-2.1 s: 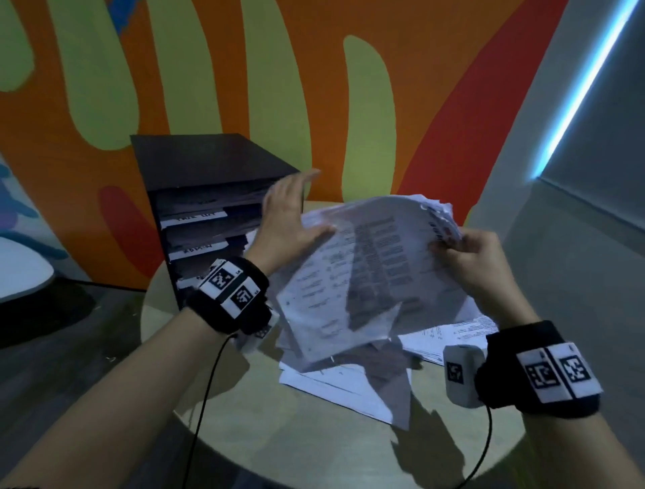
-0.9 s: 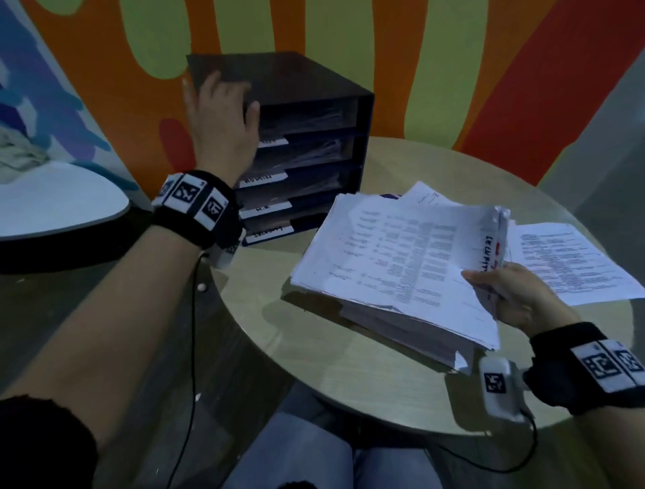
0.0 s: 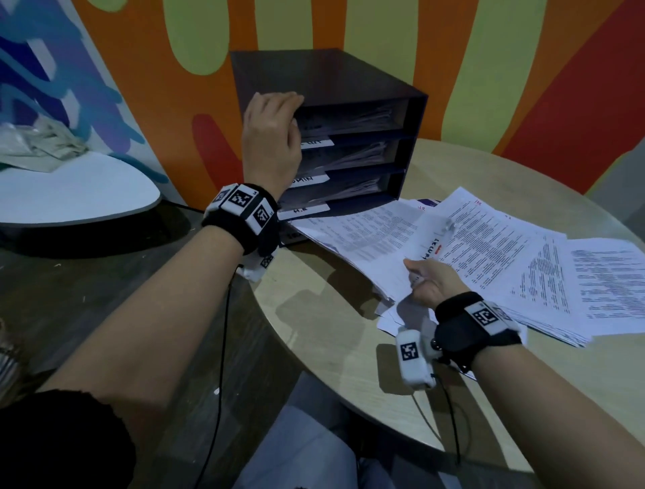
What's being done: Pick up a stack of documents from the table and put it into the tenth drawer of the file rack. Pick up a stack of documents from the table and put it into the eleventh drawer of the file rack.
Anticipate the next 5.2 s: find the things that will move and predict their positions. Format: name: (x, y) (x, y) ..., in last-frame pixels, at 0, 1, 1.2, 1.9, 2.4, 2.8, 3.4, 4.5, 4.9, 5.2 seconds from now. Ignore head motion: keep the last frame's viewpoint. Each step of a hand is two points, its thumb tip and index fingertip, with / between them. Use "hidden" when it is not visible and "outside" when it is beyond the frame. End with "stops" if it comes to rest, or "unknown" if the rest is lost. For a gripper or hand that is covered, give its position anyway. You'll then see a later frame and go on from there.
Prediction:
thick stack of printed documents: (373, 240) (327, 228) (326, 226) stops
stack of printed documents with black and red H.R. headings: (494, 257) (494, 257) (494, 257) (494, 257) (512, 241) (523, 262) (615, 301) (644, 340) outside outside
left hand: (288, 120)/(299, 99) (286, 123)/(297, 99) (287, 124)/(298, 100) (400, 162)/(404, 144) (431, 240)/(416, 227) (431, 254)/(424, 247) (467, 250)/(457, 252) (446, 265)/(428, 252) (476, 254)/(453, 227) (474, 240)/(471, 232)
right hand: (397, 265)/(396, 260) (333, 222)/(333, 220) (331, 215)/(333, 212) (493, 273)/(533, 279) (492, 283)/(528, 288) (494, 313)/(519, 314) (629, 346)/(623, 334) outside outside outside

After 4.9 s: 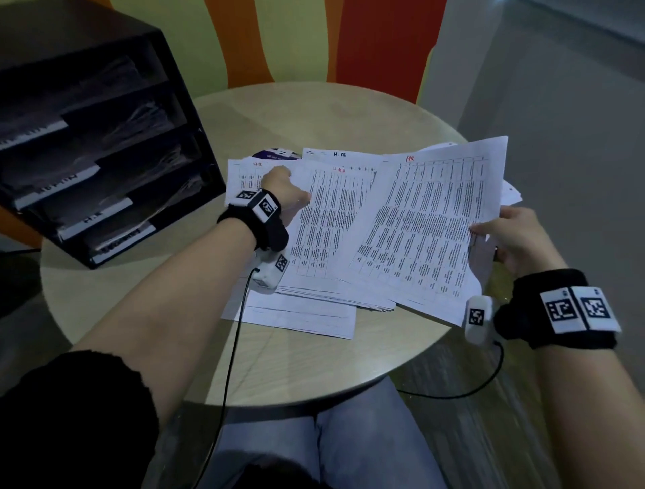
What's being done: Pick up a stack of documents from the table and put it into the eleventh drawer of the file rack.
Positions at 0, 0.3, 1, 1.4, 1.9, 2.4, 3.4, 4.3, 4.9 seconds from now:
stack of printed documents with black and red H.R. headings: (421, 224) (414, 232) (410, 226) (440, 215) (384, 197) (492, 170) (457, 196) (449, 95) (479, 180)
left hand: (310, 193)/(286, 173) (303, 180)/(300, 172) (313, 188)/(314, 188) (233, 100)/(228, 103) (324, 152)/(328, 149) (322, 214)/(274, 181) (228, 92)/(232, 84) (345, 77)/(348, 53) (315, 192)/(271, 167)
right hand: (474, 227)/(470, 215) (465, 230)/(461, 216) (465, 224)/(459, 209) (488, 221)/(480, 206) (453, 172)/(435, 173) (531, 195)/(554, 189) (506, 208)/(504, 189) (512, 125)/(525, 81) (522, 195)/(519, 178)

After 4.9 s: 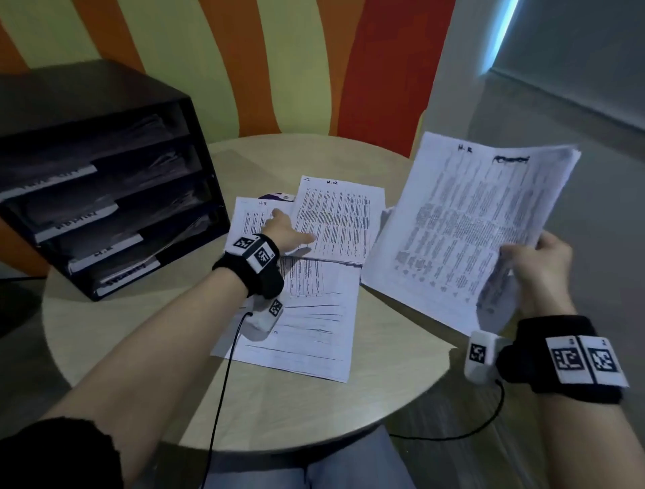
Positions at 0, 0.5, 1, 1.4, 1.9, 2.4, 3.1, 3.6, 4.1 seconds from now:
stack of printed documents with black and red H.R. headings: (466, 232) (459, 250) (450, 259) (439, 261) (451, 247) (424, 211) (349, 199) (269, 211) (179, 170)
left hand: (315, 236)/(274, 211) (293, 247)/(293, 241) (315, 254)/(276, 231) (298, 234)/(299, 235) (302, 186)/(303, 181) (356, 210)/(362, 200) (316, 151)/(310, 164) (235, 140)/(196, 80) (135, 188)/(126, 168)
right hand: (504, 247)/(501, 232) (500, 261)/(503, 245) (497, 266)/(496, 248) (488, 268)/(482, 252) (482, 252)/(478, 235) (493, 185)/(481, 184) (424, 162)/(475, 111) (352, 157)/(346, 165) (305, 166)/(296, 152)

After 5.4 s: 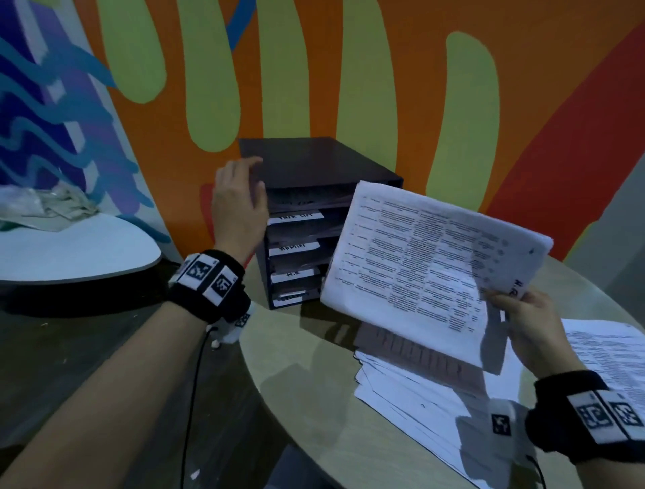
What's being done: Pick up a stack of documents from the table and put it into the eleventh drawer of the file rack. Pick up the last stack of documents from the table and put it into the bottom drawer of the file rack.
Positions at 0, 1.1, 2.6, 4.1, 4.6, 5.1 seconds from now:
stack of printed documents with black and red H.R. headings: (428, 270) (360, 279) (336, 260) stops
stack of printed documents with small red HR marks: (423, 361) (423, 361) (423, 361) (482, 356) (544, 390) (531, 399)
left hand: (256, 182)/(260, 162) (274, 202)/(281, 184) (316, 199)/(310, 191) (424, 325)/(411, 317) (416, 338)/(396, 313) (423, 339)/(401, 304)
right hand: (488, 293)/(483, 287) (393, 312)/(399, 306) (415, 299)/(422, 295) (523, 358)/(526, 359) (623, 402)/(614, 387) (612, 409)/(614, 404)

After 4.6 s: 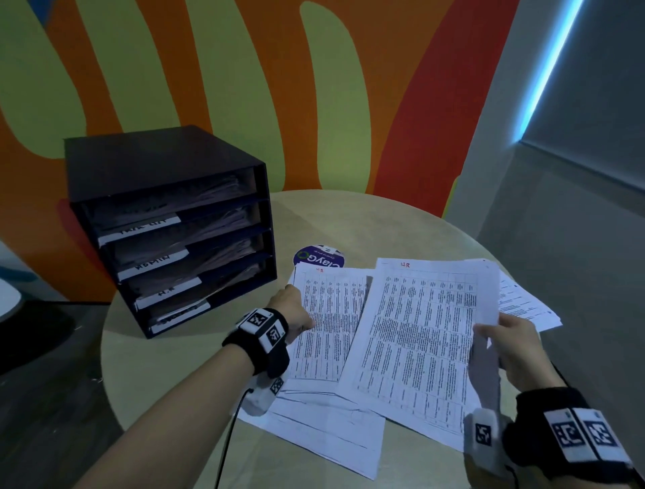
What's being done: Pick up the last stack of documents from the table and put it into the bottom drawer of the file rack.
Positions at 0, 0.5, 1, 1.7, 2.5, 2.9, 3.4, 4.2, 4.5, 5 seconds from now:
stack of printed documents with small red HR marks: (418, 343) (415, 355) (420, 357) (410, 315) (444, 292) (472, 316) (483, 349) (485, 353) (489, 341) (482, 307)
left hand: (315, 323)/(294, 302) (323, 321)/(298, 291) (321, 311)/(305, 308) (344, 257)/(347, 262) (335, 299)/(318, 276) (324, 330)/(301, 306) (321, 326)/(301, 316) (287, 296)/(296, 291) (318, 270)/(322, 266) (397, 282)/(395, 265)
right hand: (479, 331)/(472, 321) (474, 339)/(474, 334) (481, 343)/(481, 338) (462, 327)/(461, 328) (486, 300)/(485, 296) (519, 321)/(516, 297) (537, 344)/(526, 321) (540, 349)/(528, 329) (537, 339)/(522, 316) (531, 273)/(513, 271)

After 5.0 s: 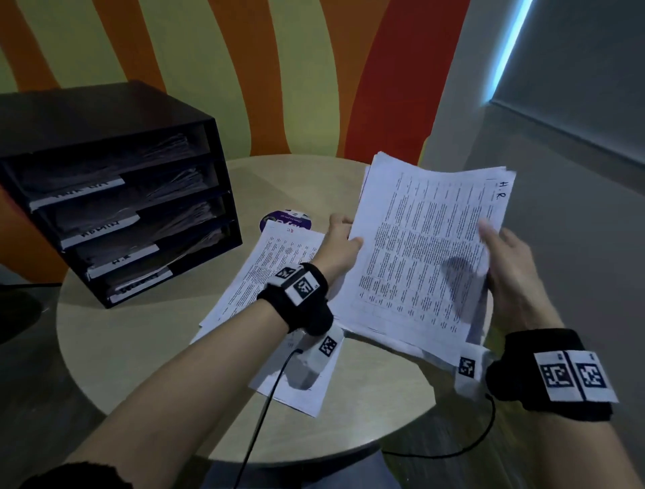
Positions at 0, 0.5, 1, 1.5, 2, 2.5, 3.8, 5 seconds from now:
stack of printed documents with small red HR marks: (423, 252) (425, 219) (453, 221) (442, 234) (434, 238) (437, 244) (405, 226) (461, 225)
left hand: (357, 240)/(355, 223) (349, 220)/(346, 201) (284, 271)/(249, 241) (281, 275)/(248, 241) (272, 259)/(264, 258) (259, 190)/(264, 185) (328, 238)/(330, 220) (251, 201)/(260, 194)
right hand: (478, 222)/(464, 222) (455, 234)/(468, 212) (487, 246)/(485, 234) (479, 252)/(478, 241) (476, 253)/(472, 244) (481, 258)/(476, 246) (439, 243)/(436, 234) (492, 248)/(490, 247)

